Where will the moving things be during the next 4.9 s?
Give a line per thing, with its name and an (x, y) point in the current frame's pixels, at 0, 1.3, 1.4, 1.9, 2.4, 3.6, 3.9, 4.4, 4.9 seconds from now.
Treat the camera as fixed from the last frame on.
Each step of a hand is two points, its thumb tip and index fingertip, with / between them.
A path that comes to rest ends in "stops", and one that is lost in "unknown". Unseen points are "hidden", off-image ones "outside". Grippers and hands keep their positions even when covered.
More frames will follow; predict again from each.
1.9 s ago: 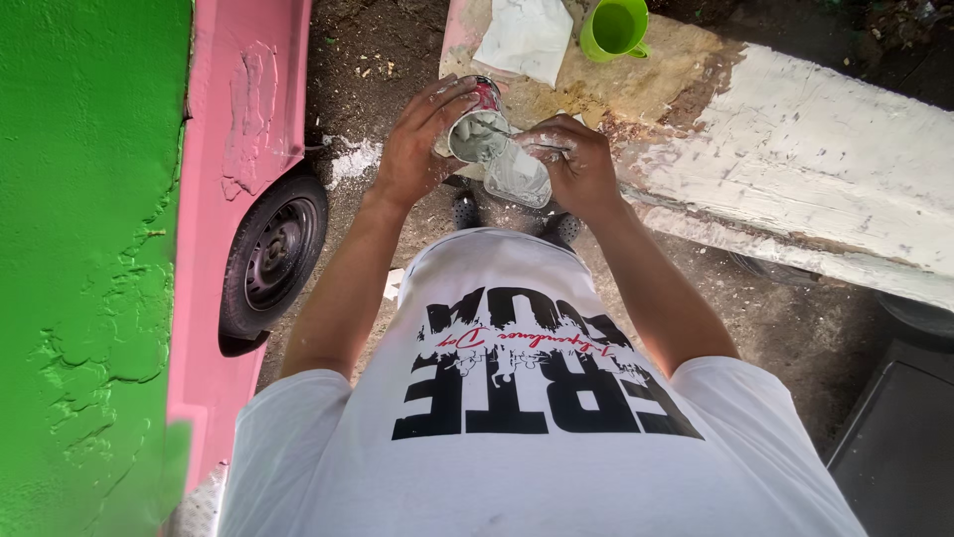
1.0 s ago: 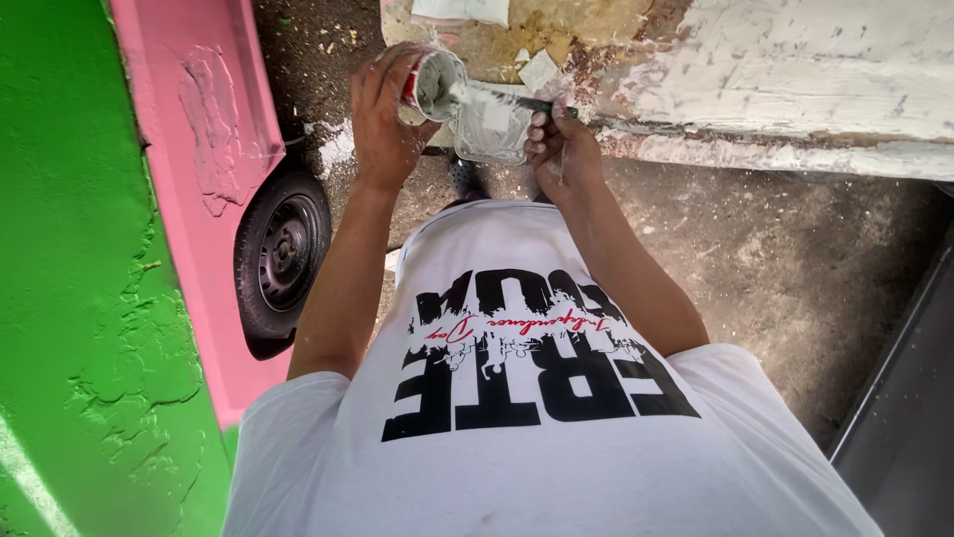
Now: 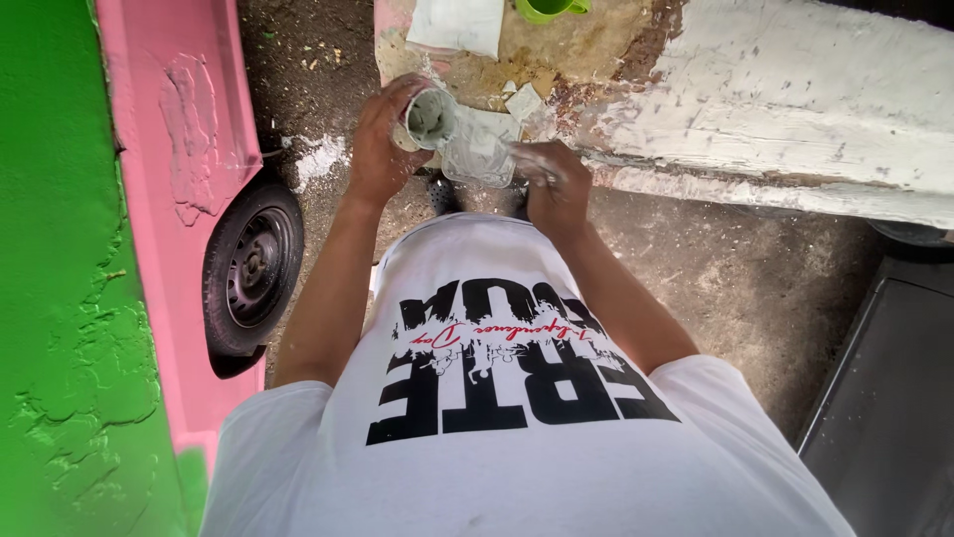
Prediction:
red and white putty can: (426, 119) (431, 94) (433, 92) (403, 75) (387, 92) (420, 121) (438, 136) (447, 127) (447, 124)
thin dark metal scooping blade: (510, 148) (477, 118) (483, 119) (469, 117) (532, 127) (509, 145) (471, 149) (477, 149) (491, 144)
left hand: (437, 156)/(424, 87) (435, 132)/(430, 58) (435, 130)/(430, 64) (424, 113)/(400, 61) (420, 117)/(367, 64) (436, 158)/(406, 91) (441, 169)/(445, 110) (448, 161)/(453, 96) (446, 164)/(450, 92)
right hand: (533, 158)/(514, 147) (496, 138)/(484, 120) (496, 122)/(484, 130) (502, 112)/(485, 121) (556, 138)/(542, 129) (533, 166)/(527, 154) (501, 178)/(477, 164) (509, 171)/(485, 171) (519, 155)/(498, 158)

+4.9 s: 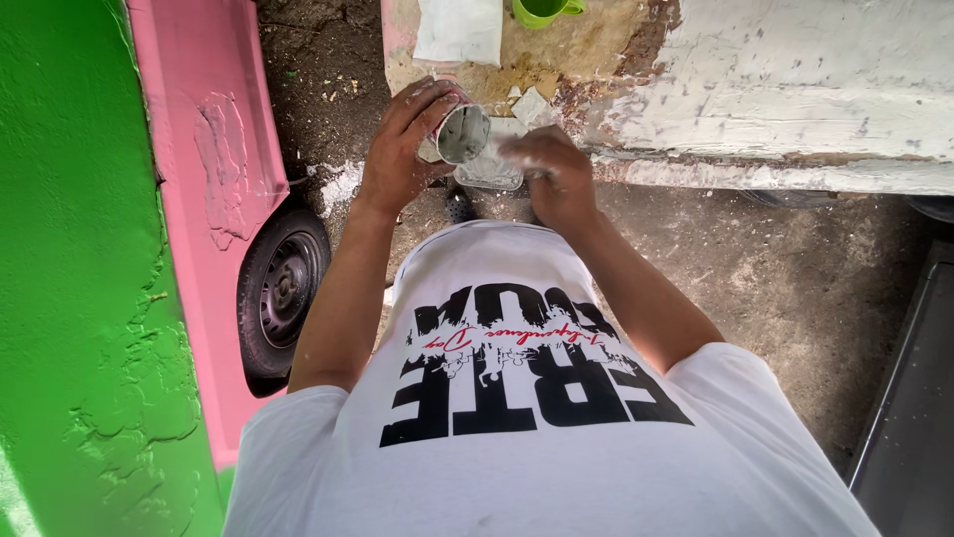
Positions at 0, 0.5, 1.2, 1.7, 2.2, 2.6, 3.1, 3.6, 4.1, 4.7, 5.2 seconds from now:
red and white putty can: (456, 131) (443, 118) (411, 111) (433, 130) (427, 123) (429, 125) (440, 122) stops
thin dark metal scooping blade: (498, 146) (499, 146) (528, 181) (528, 149) (464, 92) stops
square plastic mixing tray: (492, 158) (492, 158) (492, 158) (492, 158) (492, 158) (492, 158) (492, 158) (547, 187) (585, 318) outside outside
small white putty spreader: (531, 107) (531, 107) (531, 107) (531, 107) (531, 107) (531, 107) (531, 107) (589, 144) (586, 178) (562, 325) (595, 412)
left hand: (457, 169)/(455, 98) (447, 154)/(440, 100) (426, 148)/(391, 90) (452, 163)/(423, 99) (458, 140)/(411, 101) (452, 153)/(399, 120) (457, 178)/(475, 181) (484, 194)/(483, 184) (478, 264)/(473, 241) (508, 422)/(506, 391) (571, 523)/(560, 489)
right hand: (524, 151)/(502, 155) (529, 139)/(514, 146) (538, 183)/(522, 171) (552, 164)/(547, 154) (516, 113)/(516, 100) (546, 121)/(559, 117) (553, 119)/(557, 116) (600, 123)/(595, 124) (588, 148)/(585, 154) (552, 294)/(560, 301) (587, 387)/(586, 385)

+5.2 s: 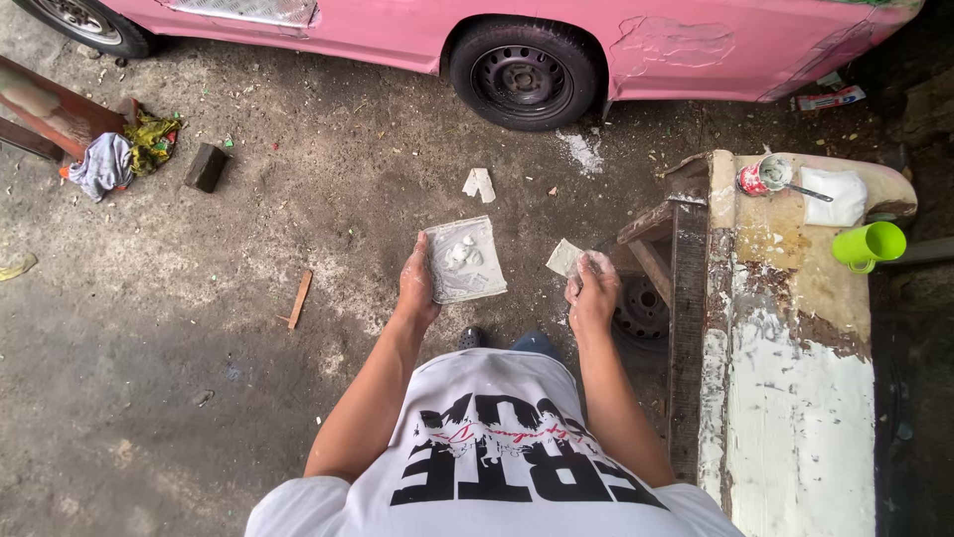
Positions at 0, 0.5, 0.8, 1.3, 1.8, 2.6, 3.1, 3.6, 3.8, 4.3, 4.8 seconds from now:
square plastic mixing tray: (464, 260) (467, 290) (496, 330) (542, 403) (515, 397) (494, 372) (515, 367) (517, 371) (522, 369) (530, 367) (546, 361)
small white putty spreader: (566, 258) (561, 281) (588, 337) (615, 447) (561, 414) (511, 383) (526, 380) (543, 394) (519, 403) (533, 383) (563, 367)
left hand: (421, 235)/(447, 235) (420, 259)/(451, 251) (443, 286)/(474, 281) (500, 337)/(523, 333) (495, 337)/(508, 339) (486, 322)/(495, 328) (503, 347)/(509, 349) (504, 331)/(508, 342) (507, 327)/(508, 340) (514, 328)/(521, 338) (531, 323)/(525, 336)
right hand: (586, 256)/(583, 257) (574, 285)/(578, 285) (593, 343)/(602, 334) (642, 441)/(626, 448) (565, 411)/(568, 400) (525, 382)/(513, 368) (526, 384)/(526, 364) (543, 389)/(530, 378) (526, 394)/(513, 390) (541, 381)/(534, 369) (557, 373)/(552, 356)

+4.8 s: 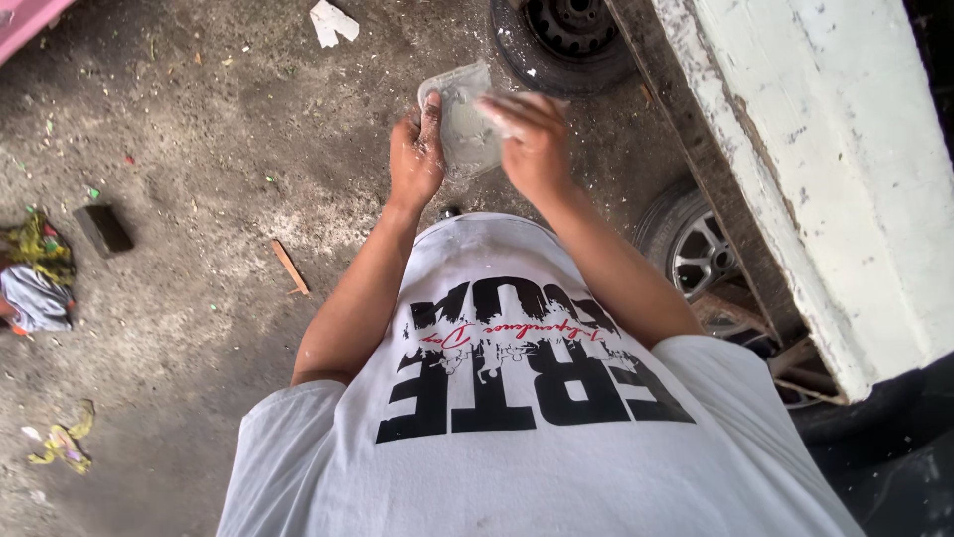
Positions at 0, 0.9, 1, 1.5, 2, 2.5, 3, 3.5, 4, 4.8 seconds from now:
square plastic mixing tray: (462, 118) (480, 109) (482, 111) (525, 99) (630, 137) (713, 126) (732, 14) outside outside outside
small white putty spreader: (493, 115) (508, 150) (514, 123) (551, 139) (669, 189) (757, 272) (720, 211) (702, 175) (676, 76) (690, 124)
left hand: (432, 99)/(447, 121) (453, 87)/(467, 110) (458, 90)/(465, 125) (514, 82)/(503, 118) (623, 111)/(611, 127) (718, 83)/(697, 84) outside outside outside outside
right hand: (500, 130)/(481, 116) (515, 146)/(499, 133) (525, 142)/(512, 124) (550, 150)/(556, 118) (680, 206)/(677, 203) (762, 282)/(761, 279) (726, 221)/(720, 218) (701, 185)/(703, 183) (651, 91)/(675, 77) (688, 138)/(696, 130)

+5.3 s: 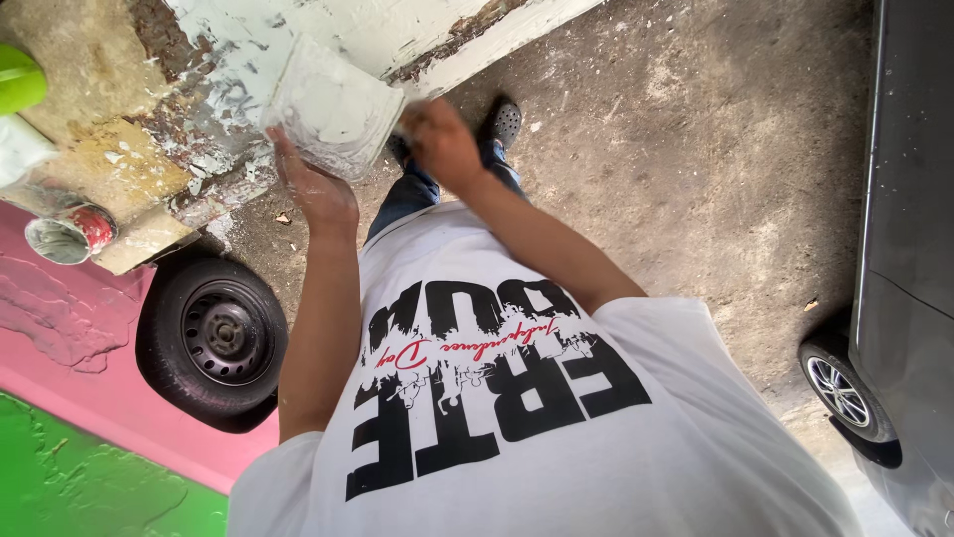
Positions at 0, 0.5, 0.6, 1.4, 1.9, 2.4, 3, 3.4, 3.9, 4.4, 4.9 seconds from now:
square plastic mixing tray: (334, 107) (331, 108) (334, 105) (347, 88) (343, 84) (359, 86) (325, 87) (351, 89) (363, 103) (459, 26) outside
small white putty spreader: (410, 116) (623, 20) (565, 36) (485, 78) (432, 105) (509, 63) (601, 13) (430, 79) (401, 93) (686, 9) (543, 54)
left hand: (270, 134)/(285, 107) (272, 137)/(278, 115) (274, 135)/(283, 111) (283, 110)/(299, 85) (278, 106)/(292, 82) (294, 105)/(311, 79) (258, 115)/(276, 89) (303, 112)/(323, 95) (334, 122)/(356, 112) (411, 40)/(422, 25) outside
right hand: (420, 126)/(408, 118) (611, 15)/(601, 6) (565, 33)/(559, 36) unknown

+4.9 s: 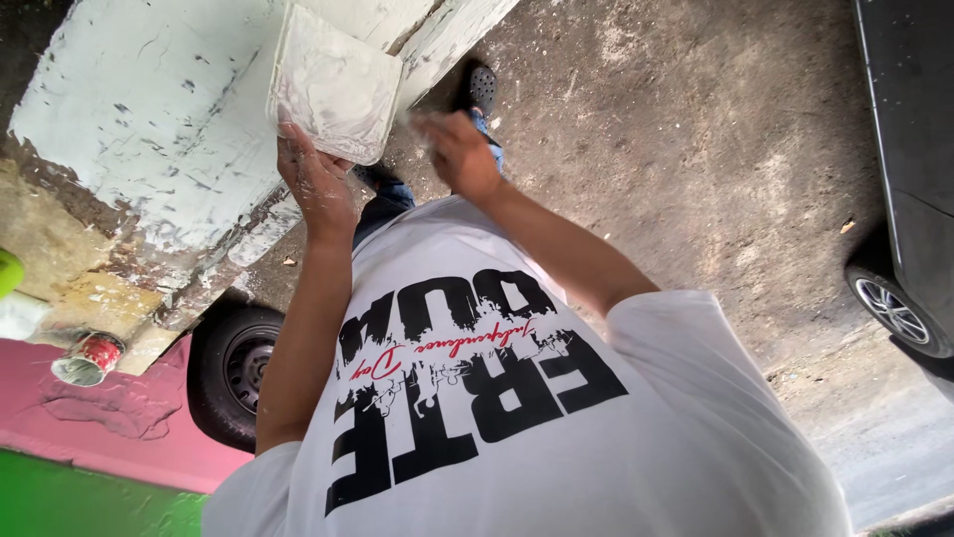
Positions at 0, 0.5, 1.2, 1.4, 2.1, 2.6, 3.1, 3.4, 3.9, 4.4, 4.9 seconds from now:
square plastic mixing tray: (335, 84) (330, 77) (316, 99) (309, 88) (289, 114) (271, 118) (255, 120) (266, 94) (309, 70) (302, 66) (278, 118)
small white putty spreader: (417, 125) (439, 90) (471, 37) (475, 36) (460, 60) (556, 38) (412, 130) outside (395, 134) (431, 102) (471, 65)
left hand: (284, 129)/(293, 98) (275, 124)/(277, 96) (261, 139)/(264, 117) (279, 143)/(260, 116) (231, 166)/(232, 134) (238, 175)/(218, 143) (195, 175)/(200, 138) (204, 155)/(212, 122) (249, 128)/(247, 88) (297, 120)/(238, 114) (230, 180)/(234, 147)

